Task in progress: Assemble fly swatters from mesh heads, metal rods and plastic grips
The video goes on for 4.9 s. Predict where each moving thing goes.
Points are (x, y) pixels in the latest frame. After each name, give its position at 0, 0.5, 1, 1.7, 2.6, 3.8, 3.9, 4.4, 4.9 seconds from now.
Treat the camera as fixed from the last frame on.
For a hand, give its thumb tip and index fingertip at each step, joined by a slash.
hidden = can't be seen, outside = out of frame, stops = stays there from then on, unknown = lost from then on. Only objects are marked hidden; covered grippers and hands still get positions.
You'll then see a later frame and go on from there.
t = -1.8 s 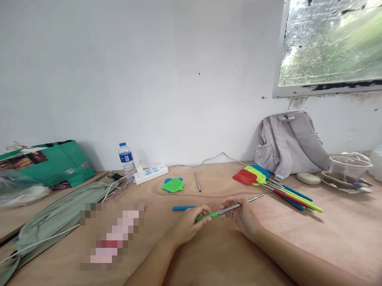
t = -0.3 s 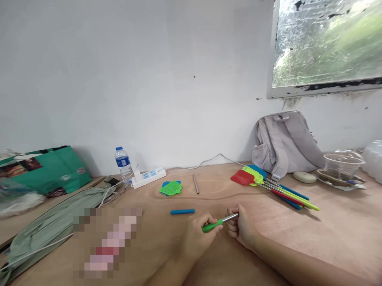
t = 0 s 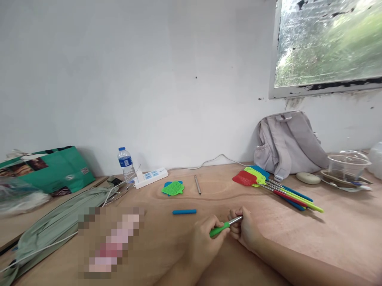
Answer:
green plastic grip: (219, 230) (221, 215) (234, 214) (238, 207) (246, 216) (240, 226) (240, 226) (238, 221) (261, 190)
metal rod: (236, 220) (242, 206) (230, 190) (220, 195) (222, 219) (219, 227) (219, 227) (215, 221) (246, 178)
green mesh swatter head: (173, 188) (173, 188) (176, 186) (193, 228) (186, 228) (180, 229) (180, 229) (179, 219) (226, 163)
left hand: (224, 230)/(220, 234) (197, 198)/(198, 190) (179, 191)/(179, 188) (199, 206)/(195, 208) (205, 230)/(205, 227) (205, 226)/(203, 230) (204, 225)/(203, 230) (207, 222)/(205, 210) (173, 200)/(171, 191)
right hand: (234, 212)/(241, 222) (224, 207)/(228, 211) (224, 203)/(230, 206) (228, 205)/(226, 201) (236, 221)/(231, 220) (228, 229)/(224, 226) (229, 229)/(223, 225) (226, 222)/(225, 222) (256, 191)/(252, 186)

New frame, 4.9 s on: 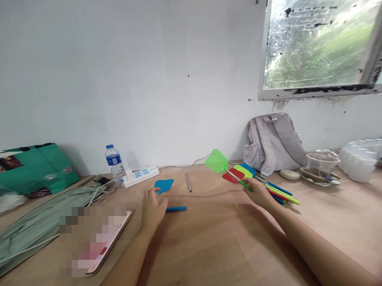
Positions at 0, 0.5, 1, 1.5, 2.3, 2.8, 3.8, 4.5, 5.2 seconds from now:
green plastic grip: (247, 187) (227, 212) (210, 228) (209, 229) (274, 189) stops
metal rod: (233, 176) (205, 193) (187, 218) (188, 221) (259, 180) (256, 182) stops
green mesh swatter head: (216, 161) (185, 176) (154, 208) (155, 211) (242, 170) (239, 172) stops
blue plastic grip: (175, 209) (175, 209) (175, 209) (175, 209) (176, 208) (176, 209) (192, 211) (197, 218) (203, 217)
metal rod: (189, 182) (189, 182) (189, 182) (189, 182) (189, 182) (189, 182) (236, 213) (232, 206) (230, 202)
left hand: (163, 198)/(161, 190) (192, 198)/(197, 196) (180, 199)/(177, 223) (177, 203)/(178, 224) (175, 203)/(176, 199) (175, 214)/(180, 210) (194, 211)/(196, 206) (200, 219)/(207, 217) (210, 220)/(211, 218)
right hand: (243, 187)/(240, 183) (217, 203)/(215, 211) (207, 235)/(203, 233) (206, 236)/(210, 243) (265, 188)/(258, 183) (221, 203)/(218, 196) (210, 206)/(214, 207) (222, 203)/(216, 207) (211, 205)/(214, 209)

